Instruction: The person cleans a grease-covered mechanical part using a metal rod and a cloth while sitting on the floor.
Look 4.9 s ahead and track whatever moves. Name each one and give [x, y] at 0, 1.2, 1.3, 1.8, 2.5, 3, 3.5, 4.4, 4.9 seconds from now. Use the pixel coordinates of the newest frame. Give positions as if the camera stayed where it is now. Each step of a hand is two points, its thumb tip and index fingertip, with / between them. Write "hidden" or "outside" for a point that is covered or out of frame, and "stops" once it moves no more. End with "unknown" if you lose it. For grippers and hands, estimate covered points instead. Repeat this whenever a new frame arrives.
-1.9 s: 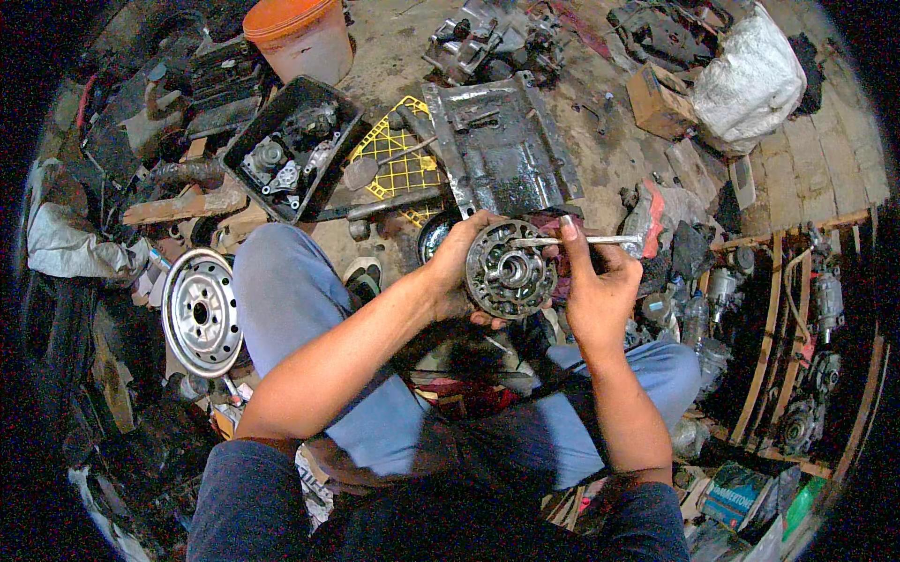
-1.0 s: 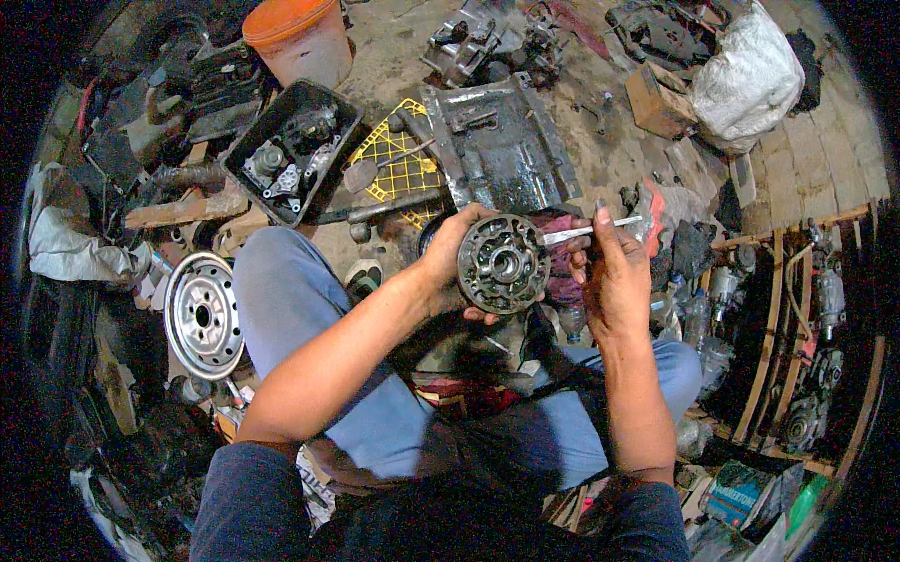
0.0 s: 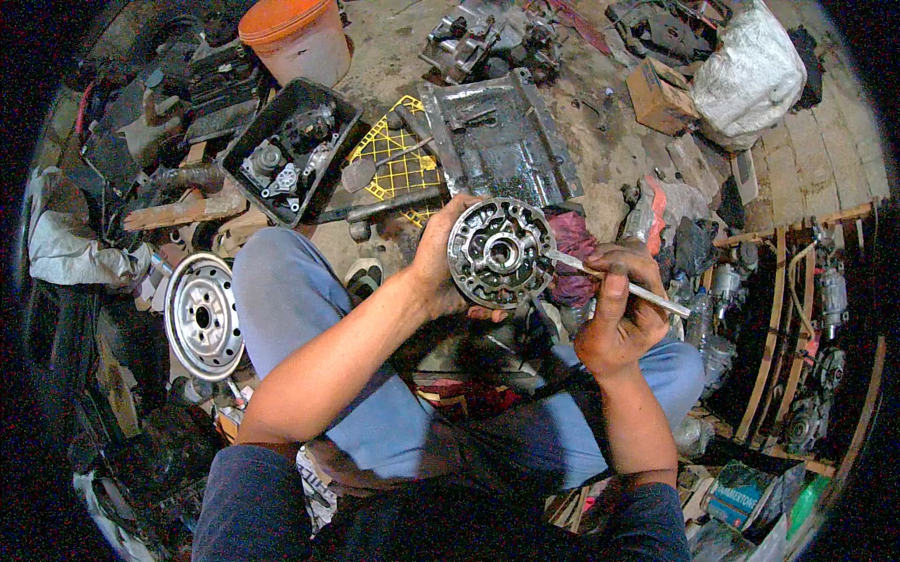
round greasy metal pump housing: [501, 253] [497, 254] [501, 252] [499, 248] [500, 247] [492, 237] [485, 232] [496, 241] [492, 239]
flat-tipped metal rod: [619, 284] [577, 274] [582, 280] [552, 298] [559, 294] [553, 304] [556, 295] [572, 268] [562, 276]
left hand: [473, 187]/[545, 235] [473, 194]/[526, 225] [472, 189]/[526, 225] [462, 188]/[517, 220] [480, 190]/[524, 209] [456, 188]/[515, 186] [442, 195]/[499, 177] [475, 202]/[504, 183] [475, 193]/[502, 184]
right hand: [604, 267]/[599, 261] [557, 264]/[558, 271] [559, 269]/[558, 273] [533, 287]/[530, 285] [531, 289]/[533, 281] [538, 287]/[533, 286] [535, 288]/[535, 289] [535, 265]/[533, 257] [540, 270]/[536, 255]

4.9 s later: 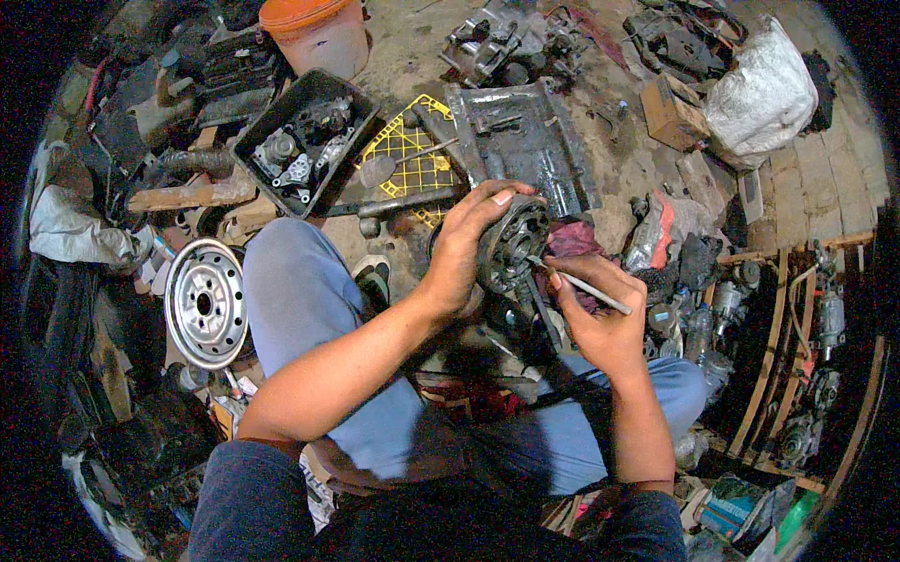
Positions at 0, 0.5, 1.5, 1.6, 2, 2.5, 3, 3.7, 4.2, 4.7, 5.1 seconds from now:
flat-tipped metal rod: [581, 285] [569, 296] [558, 317] [563, 306] [561, 308] [573, 305] [552, 314] [561, 305] [557, 315] [549, 322] [561, 311]
left hand: [501, 198]/[525, 191] [501, 198]/[524, 195] [489, 188]/[525, 192] [486, 188]/[526, 192] [485, 189]/[526, 194] [494, 193]/[530, 195] [488, 193]/[529, 197] [489, 191]/[531, 196] stops
right hand: [559, 278]/[556, 263] [547, 292]/[543, 273] [543, 300]/[536, 287] [548, 295]/[543, 279] [549, 292]/[545, 278] [549, 289]/[549, 278] [540, 299]/[533, 283] [542, 298]/[537, 285] [546, 296]/[540, 279] [538, 301]/[534, 285] [549, 292]/[546, 282]

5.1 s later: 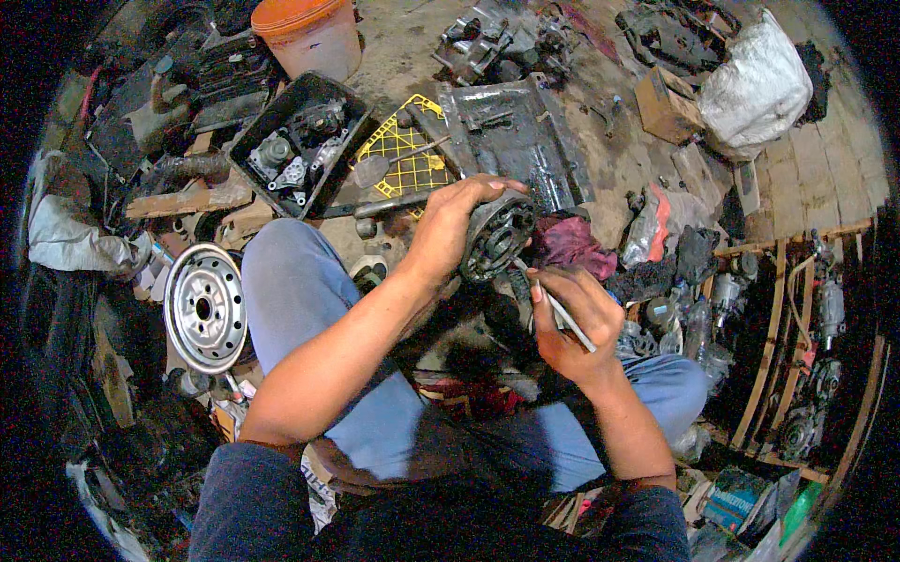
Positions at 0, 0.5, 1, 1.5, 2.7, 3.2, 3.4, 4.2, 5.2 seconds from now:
round greasy metal pump housing: [498, 236] [485, 239] [493, 235] [502, 242] [498, 247] [497, 244] [495, 244] [502, 257] [507, 251]
left hand: [488, 187]/[515, 188] [473, 184]/[504, 193] [479, 181]/[514, 186] [489, 189]/[524, 193] [486, 193]/[522, 201] [483, 188]/[524, 200] [483, 189]/[525, 202] [495, 201]/[531, 219] [484, 194]/[537, 204]
right hand: [543, 287]/[540, 276] [526, 295]/[522, 282] [526, 291]/[522, 279] [556, 288]/[555, 274] [530, 294]/[538, 285] [544, 283]/[548, 276] [542, 282]/[546, 275] [529, 288]/[534, 286] [547, 318]/[550, 299]

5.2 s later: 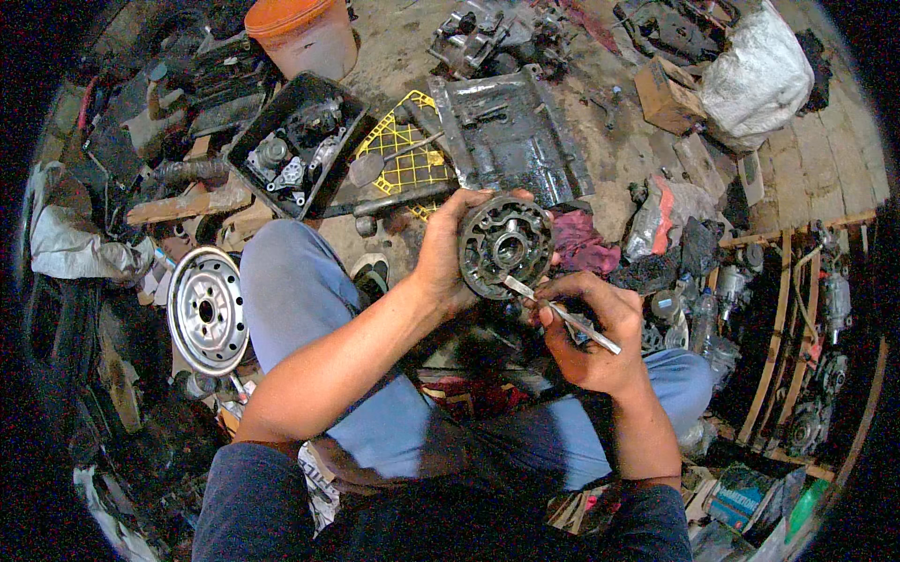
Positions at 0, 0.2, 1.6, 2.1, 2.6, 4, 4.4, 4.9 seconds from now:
round greasy metal pump housing: [505, 247] [504, 249] [518, 264] [513, 268] [510, 270] [514, 262] stops
flat-tipped metal rod: [562, 315] [560, 315] [566, 319] [553, 319] [554, 315] [568, 311] [589, 286] [577, 304]
left hand: [480, 190]/[534, 198] [481, 194]/[532, 203] [530, 211]/[545, 252] [525, 212]/[537, 249] [521, 215]/[534, 243] [518, 210]/[547, 244] [513, 212]/[545, 238] [511, 210]/[543, 237]
right hand: [546, 316]/[548, 296] [544, 316]/[543, 296] [549, 298]/[542, 283] [545, 310]/[531, 287] [545, 302]/[535, 288] [549, 290]/[539, 277] [558, 273]/[558, 263] [550, 289]/[543, 271]

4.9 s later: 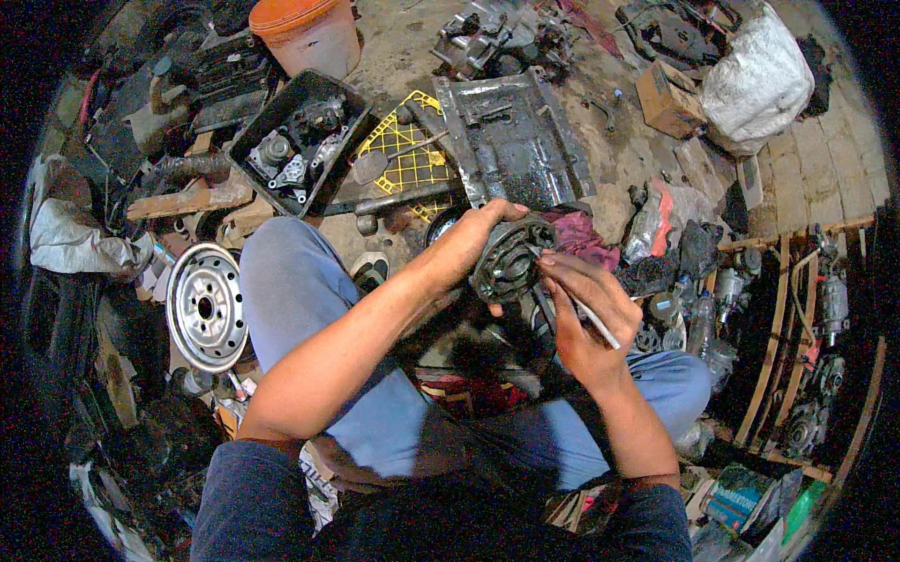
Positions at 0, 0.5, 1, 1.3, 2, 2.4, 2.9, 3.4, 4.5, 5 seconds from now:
round greasy metal pump housing: [512, 260] [517, 264] [515, 265] [514, 267] [526, 272] [527, 275] [515, 280] [525, 280] stops
flat-tipped metal rod: [578, 302] [570, 308] [558, 328] [548, 335] [575, 290] [580, 288] [567, 282] [592, 283] [581, 285] [570, 302]
left hand: [513, 209]/[544, 237] [516, 209]/[541, 235] [518, 213]/[539, 241] [520, 216]/[545, 250] [537, 217]/[557, 263] [534, 219]/[557, 254] [524, 228]/[539, 256] [534, 224]/[555, 256] [526, 225]/[547, 255] [528, 231]/[547, 255]
right hand: [552, 287]/[546, 269] [547, 295]/[534, 281] [535, 306]/[522, 291] [532, 303]/[519, 286] [555, 278]/[550, 262] [560, 281]/[556, 259] [544, 278]/[538, 270] [572, 271]/[573, 265] [564, 276]/[557, 269] [547, 282]/[545, 272]

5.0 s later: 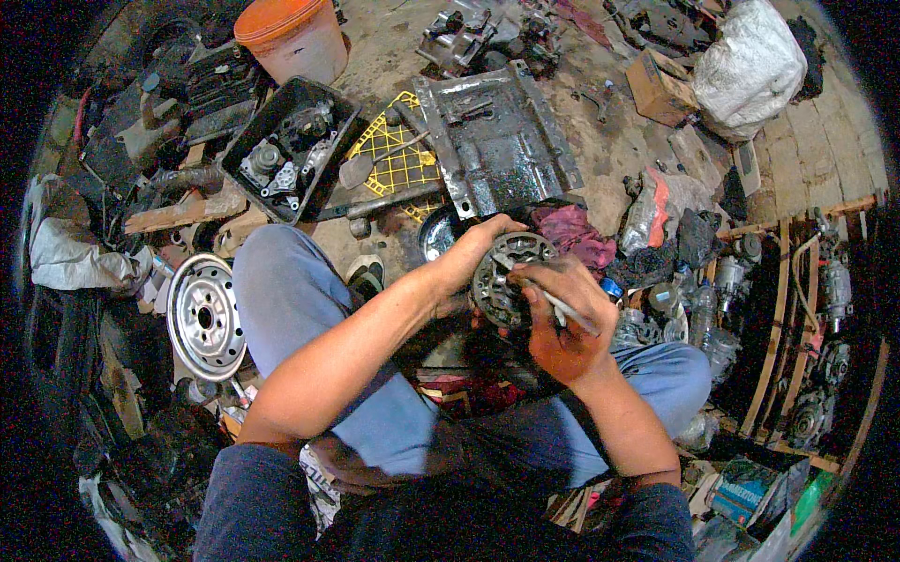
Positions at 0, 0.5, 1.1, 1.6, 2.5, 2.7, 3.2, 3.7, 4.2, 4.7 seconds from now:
round greasy metal pump housing: [513, 278] [511, 282] [512, 275] [506, 275] [510, 261] [512, 265] [509, 262] [503, 256] [505, 255] [509, 267]
flat-tipped metal rod: [555, 301] [567, 254] [585, 282] [551, 304] [563, 284] [578, 266] [581, 258] [573, 284] [569, 299] [593, 279]
left hand: [514, 229]/[535, 252] [521, 224]/[541, 257] [514, 224]/[540, 249] [506, 223]/[526, 245] [507, 211]/[530, 243] [511, 214]/[536, 251] [506, 208]/[533, 242] [495, 197]/[530, 238] [494, 197]/[530, 235] [508, 209]/[540, 243]
right hand: [531, 281]/[527, 271] [549, 246]/[536, 257] [554, 267]/[554, 260] [523, 290]/[520, 276] [543, 271]/[535, 260] [548, 265]/[543, 254] [559, 251]/[559, 244] [553, 265]/[550, 256] [550, 273]/[546, 255] [567, 260]/[569, 253]

